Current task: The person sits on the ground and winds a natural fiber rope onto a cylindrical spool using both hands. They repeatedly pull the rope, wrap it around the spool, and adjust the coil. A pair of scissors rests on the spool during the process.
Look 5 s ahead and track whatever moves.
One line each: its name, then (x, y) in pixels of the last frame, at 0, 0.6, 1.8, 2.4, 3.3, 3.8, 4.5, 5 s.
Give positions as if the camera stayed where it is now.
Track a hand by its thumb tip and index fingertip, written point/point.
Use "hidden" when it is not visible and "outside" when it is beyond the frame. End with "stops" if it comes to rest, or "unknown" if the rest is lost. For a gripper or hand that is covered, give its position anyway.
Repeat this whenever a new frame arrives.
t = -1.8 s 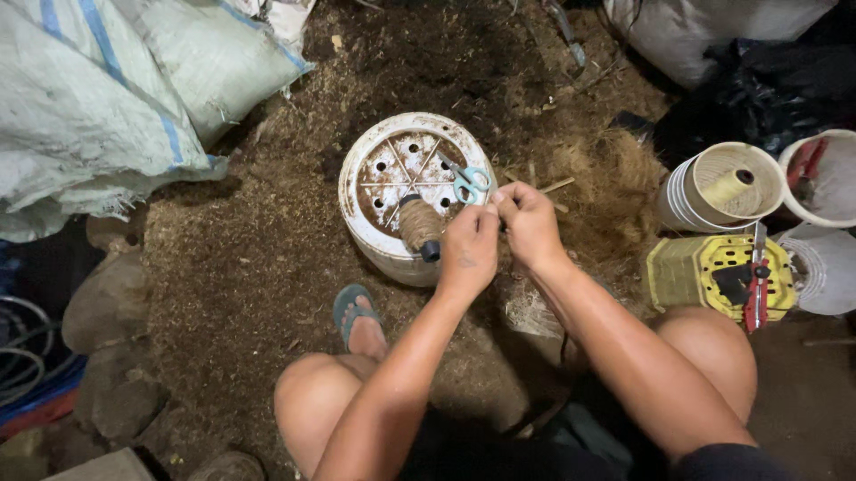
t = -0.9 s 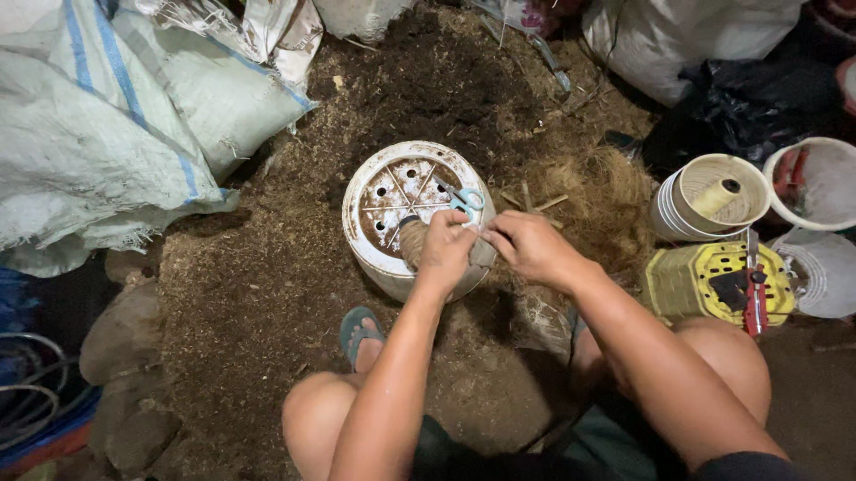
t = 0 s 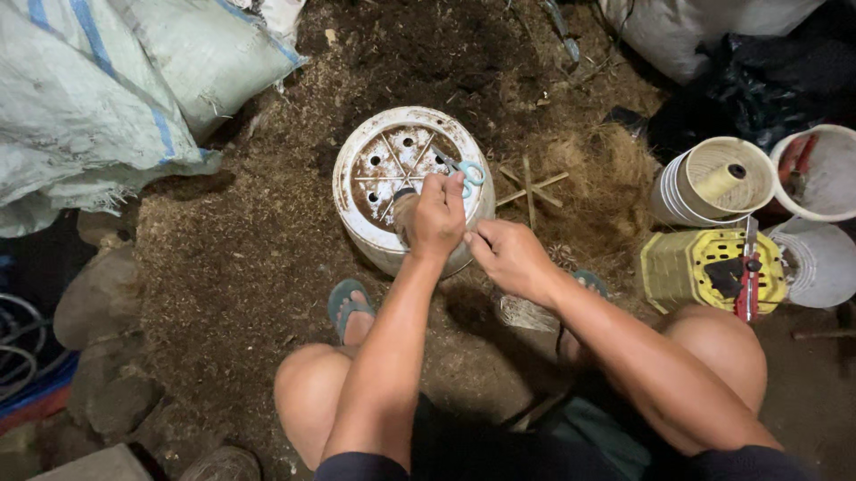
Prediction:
spool of brown jute twine: (405, 214) (405, 214) (405, 214) (425, 213) (459, 211) (502, 211) (526, 212) (457, 175)
light blue scissors: (465, 174) (465, 174) (476, 226) (485, 199) (458, 176) stops
left hand: (460, 176)/(451, 189) (469, 199)/(475, 193) (438, 175)/(449, 181) (453, 196)/(458, 196) (454, 230)/(451, 195) (431, 187)/(462, 177) (495, 229)/(482, 177) (435, 199)/(422, 161)
right hand: (468, 240)/(482, 247) (500, 156)/(498, 173) (470, 229)/(467, 208) (482, 202)/(487, 177) (485, 210)/(465, 170) (514, 249)/(511, 175) (535, 233)/(535, 180) (489, 234)/(454, 216)

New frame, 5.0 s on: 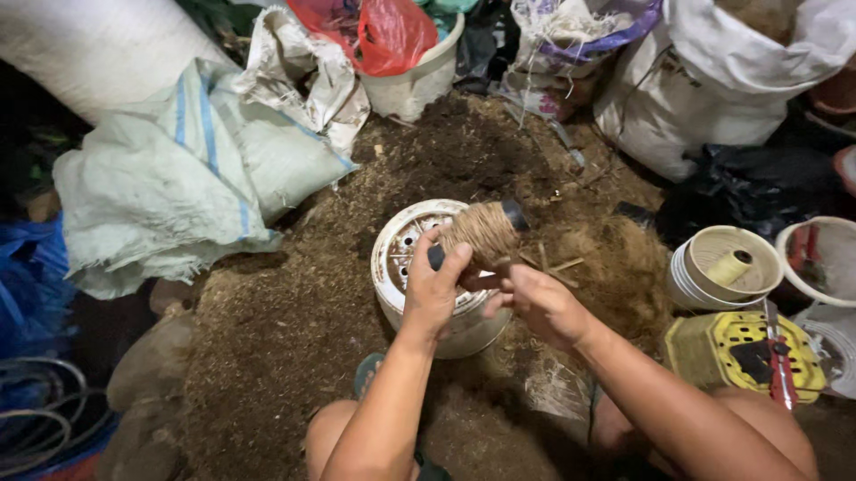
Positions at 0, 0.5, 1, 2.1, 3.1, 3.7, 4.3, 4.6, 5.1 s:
spool of brown jute twine: (479, 234) (468, 237) (463, 250) (485, 284) (519, 308) (481, 265) (477, 308) (481, 315) (448, 260)
left hand: (462, 248)/(453, 225) (448, 244)/(453, 238) (464, 266)/(448, 235) (481, 301)/(474, 258) (495, 321)/(497, 276) (510, 283)/(471, 246) (463, 335)/(465, 282) (478, 347)/(468, 291) (457, 283)/(427, 234)
right hand: (505, 276)/(478, 267) (490, 297)/(483, 301) (504, 314)/(503, 308) (537, 283)/(536, 281) (522, 266)/(517, 264) (519, 255)/(515, 250) (517, 294)/(515, 299) (502, 294)/(516, 297) (494, 308)/(484, 310)

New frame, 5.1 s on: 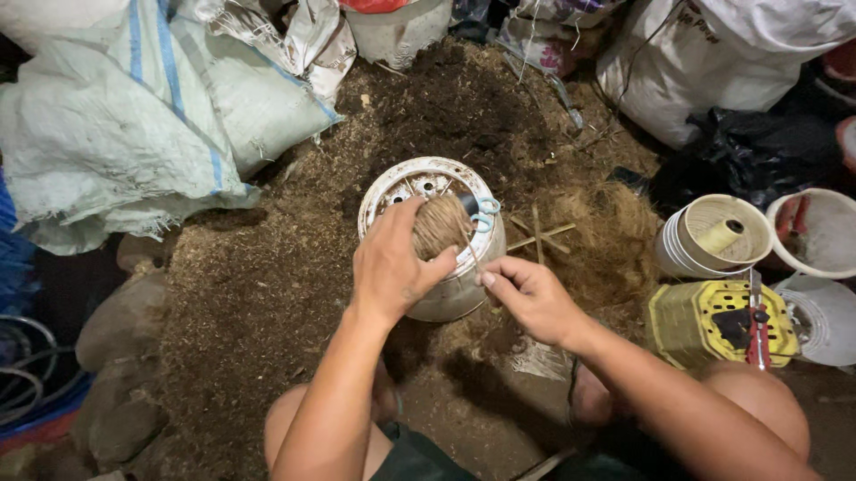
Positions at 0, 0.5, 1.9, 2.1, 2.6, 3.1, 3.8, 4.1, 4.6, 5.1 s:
spool of brown jute twine: (440, 227) (456, 243) (98, 266) (264, 224) (453, 258) (444, 247) (446, 272) (496, 340) (442, 252) (464, 311)
left hand: (449, 253)/(418, 198) (479, 265)/(450, 231) (150, 259)/(92, 257) (301, 238)/(255, 215) (481, 293)/(445, 227) (465, 275)/(424, 219) (454, 312)/(451, 257) (487, 369)/(485, 311) (460, 283)/(446, 242) (474, 341)/(461, 291)
right hand: (487, 280)/(476, 281) (486, 286)/(475, 274) (805, 207)/(796, 212) (658, 257)/(660, 245) (512, 289)/(506, 293) (517, 301)/(513, 307) (511, 292)/(507, 297) (508, 283)/(513, 278) (500, 315)/(497, 317) (495, 305)/(503, 299)

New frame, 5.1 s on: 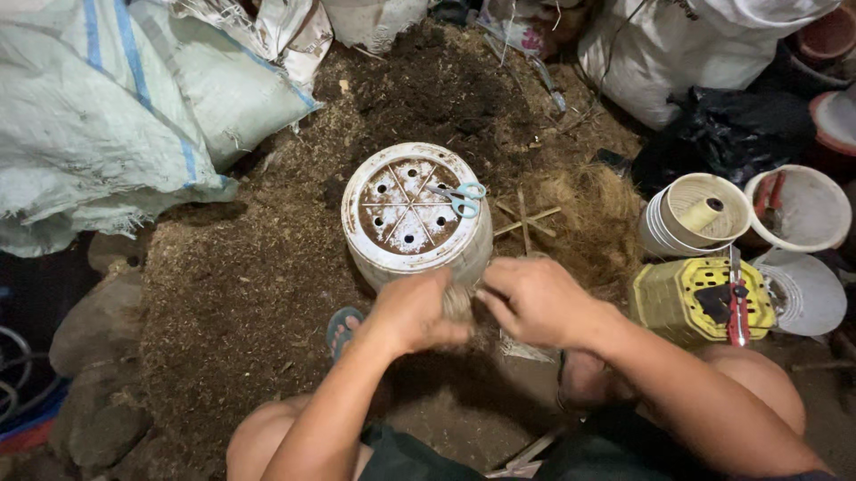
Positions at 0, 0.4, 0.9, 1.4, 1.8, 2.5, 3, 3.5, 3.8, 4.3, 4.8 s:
spool of brown jute twine: (456, 305) (444, 253) (465, 318) (439, 257) (475, 334) (418, 247) (353, 229) (463, 323) (475, 321) (447, 268) (392, 228)
left hand: (467, 335)/(453, 285) (456, 291)/(444, 243) (464, 344)/(447, 295) (451, 292)/(436, 249) (473, 367)/(465, 305) (415, 253)/(422, 220) (384, 252)/(360, 210) (457, 348)/(469, 296) (479, 357)/(461, 297) (455, 300)/(441, 236) (411, 254)/(370, 195)
right hand: (488, 298)/(496, 292) (492, 315)/(486, 314) (484, 284)/(492, 283) (483, 311)/(484, 316) (487, 276)/(491, 273) (478, 313)/(478, 320) (498, 318)/(504, 330) (498, 295)/(493, 297) (502, 282)/(513, 280) (507, 279)/(504, 268) (526, 295)/(515, 294)

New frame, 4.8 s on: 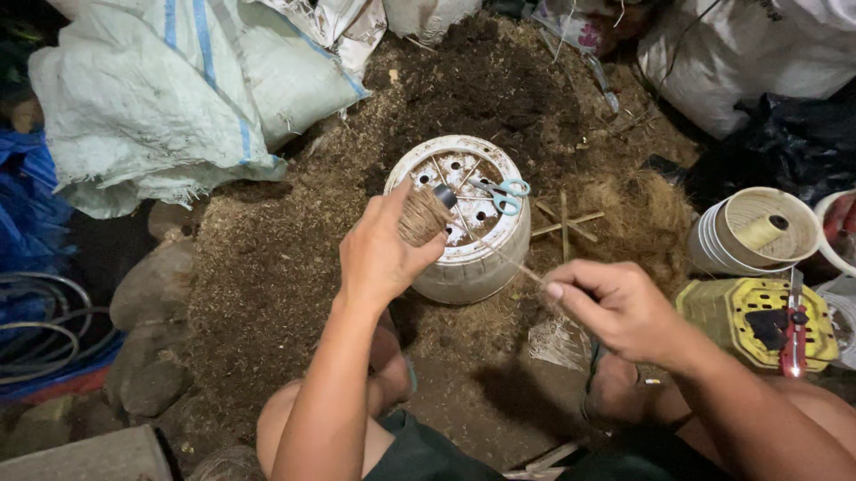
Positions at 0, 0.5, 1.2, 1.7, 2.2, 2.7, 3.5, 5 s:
spool of brown jute twine: (423, 215) (429, 230) (484, 295) (479, 264) (477, 296) (467, 259) (466, 243) (474, 276)
left hand: (440, 242)/(403, 182) (449, 259)/(429, 208) (493, 330)/(481, 268) (482, 294)/(479, 243) (484, 334)/(479, 270) (480, 293)/(476, 241) (480, 276)/(464, 227) (474, 296)/(487, 257)
right hand: (555, 291)/(544, 289) (521, 308)/(512, 309) (517, 293)/(530, 291) (514, 312)/(510, 316) (514, 302)/(514, 293) (512, 306)/(509, 306) (513, 320)/(519, 319) (523, 292)/(520, 295)

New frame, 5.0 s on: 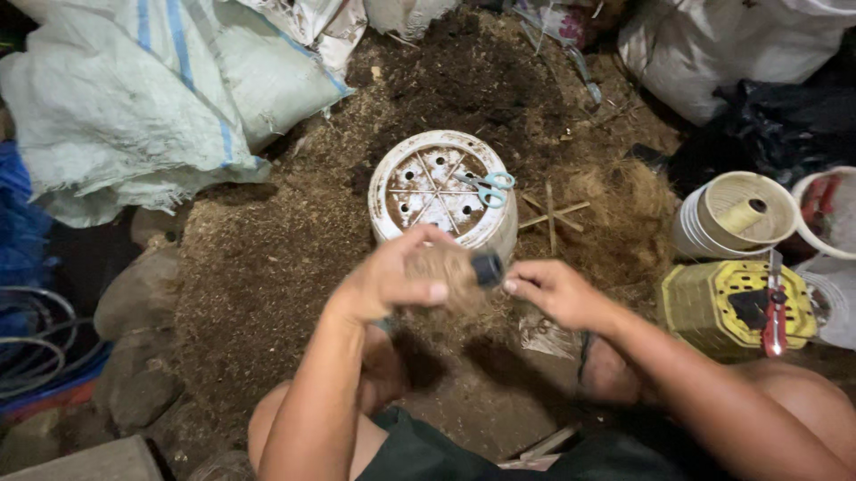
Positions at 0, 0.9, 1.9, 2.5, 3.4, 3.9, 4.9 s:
spool of brown jute twine: (452, 273) (486, 335) (480, 297) (472, 230) (441, 163) (394, 220) hidden
star-shaped frame of crossed sticks: hidden hidden outside outside outside outside (663, 235)
left hand: (453, 293)/(465, 253) (480, 354)/(482, 296) (493, 326)/(475, 271) (476, 235)/(464, 202) (458, 179)/(431, 148) (429, 222)/(413, 192) (434, 268)/(422, 234)
right hand: (504, 285)/(501, 288) (506, 280)/(503, 272) (492, 294)/(492, 284) (503, 251)/(481, 216) outside outside (775, 299)/(760, 283)

